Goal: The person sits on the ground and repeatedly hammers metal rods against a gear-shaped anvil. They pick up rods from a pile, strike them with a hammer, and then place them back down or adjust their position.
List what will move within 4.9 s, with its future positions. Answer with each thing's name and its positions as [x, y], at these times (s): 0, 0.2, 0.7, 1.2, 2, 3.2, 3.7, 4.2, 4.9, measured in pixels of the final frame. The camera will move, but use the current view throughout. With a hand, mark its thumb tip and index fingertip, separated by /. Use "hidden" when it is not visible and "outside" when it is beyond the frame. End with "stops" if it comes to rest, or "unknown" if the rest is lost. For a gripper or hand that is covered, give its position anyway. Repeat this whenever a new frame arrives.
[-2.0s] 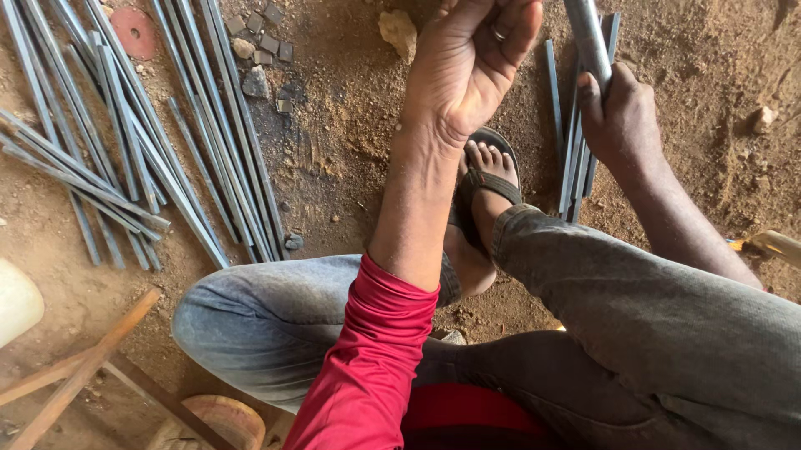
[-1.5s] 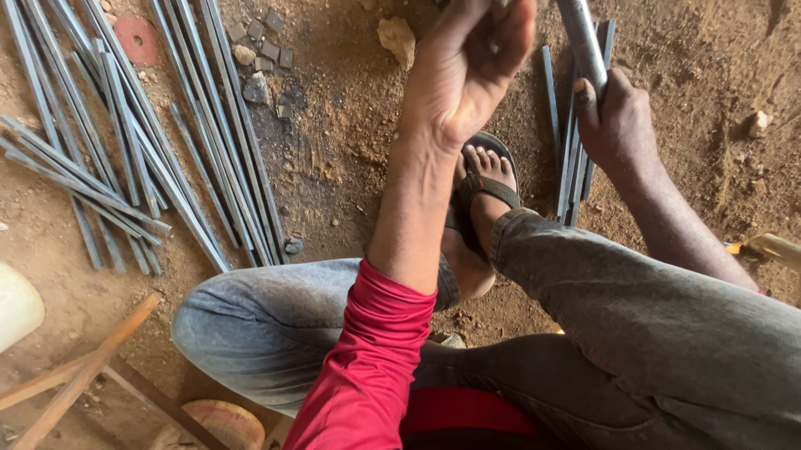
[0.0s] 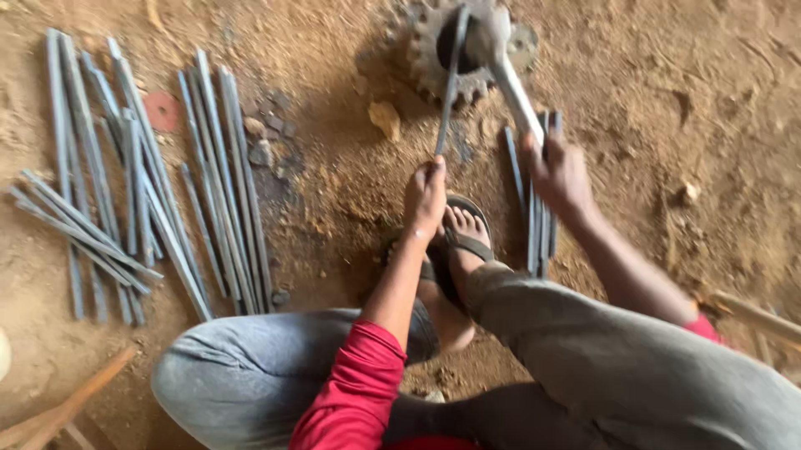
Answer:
metal-handled hammer: [512, 87] [499, 98] [524, 124] [520, 131] [530, 103] [529, 98] [524, 121] [524, 131] [553, 94]
long square steel rod: [452, 81] [449, 70] [472, 78] [461, 76] [450, 73] [453, 59] [475, 72] [465, 79] [456, 85]
left hand: [439, 154]/[444, 176] [422, 132]/[436, 144] [452, 97]/[472, 84] [459, 89]/[466, 83] [432, 126]/[442, 152] [424, 138]/[441, 157] [462, 98]/[478, 68] [460, 88]/[483, 82] [440, 172]/[439, 184]
right hand: [530, 137]/[530, 150] [517, 160]/[517, 172] [532, 176]/[539, 185] [531, 177]/[538, 193] [544, 168]/[544, 176] [543, 160]/[545, 162] [526, 169]/[538, 177] [525, 170]/[537, 180] [555, 149]/[560, 168]

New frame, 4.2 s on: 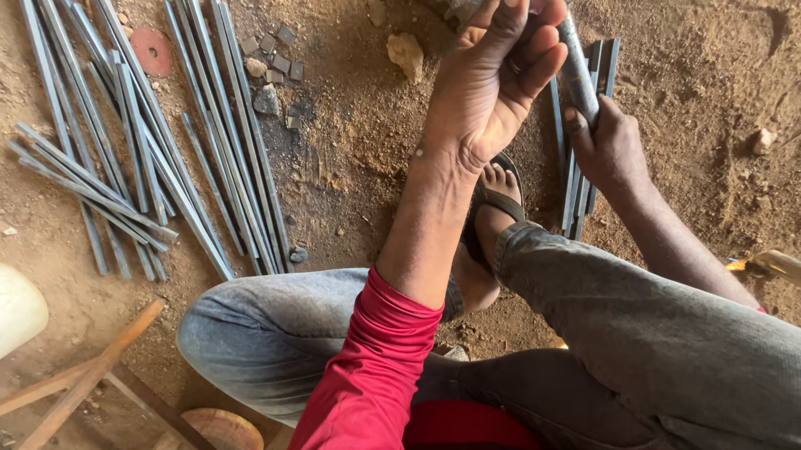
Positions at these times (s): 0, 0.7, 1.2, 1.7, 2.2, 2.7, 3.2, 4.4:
metal-handled hammer: [574, 63] [619, 12] outside [571, 48] [571, 61] [570, 62] [572, 65] [574, 41]
long square steel rod: outside [494, 4] outside outside outside [521, 4] [529, 6] outside
left hand: [511, 3]/outside [470, 116]/[468, 129] [475, 111]/[472, 127] [512, 62]/[523, 64] [502, 4]/outside [494, 9]/[520, 9] [502, 5]/[521, 20] [484, 88]/[481, 112]
right hand: [571, 112]/[584, 123] [613, 85]/[615, 109] [644, 28]/[635, 48] [577, 111]/[582, 119] [571, 113]/[583, 129] [571, 114]/[581, 131] [571, 115]/[581, 131] [586, 112]/[586, 125]

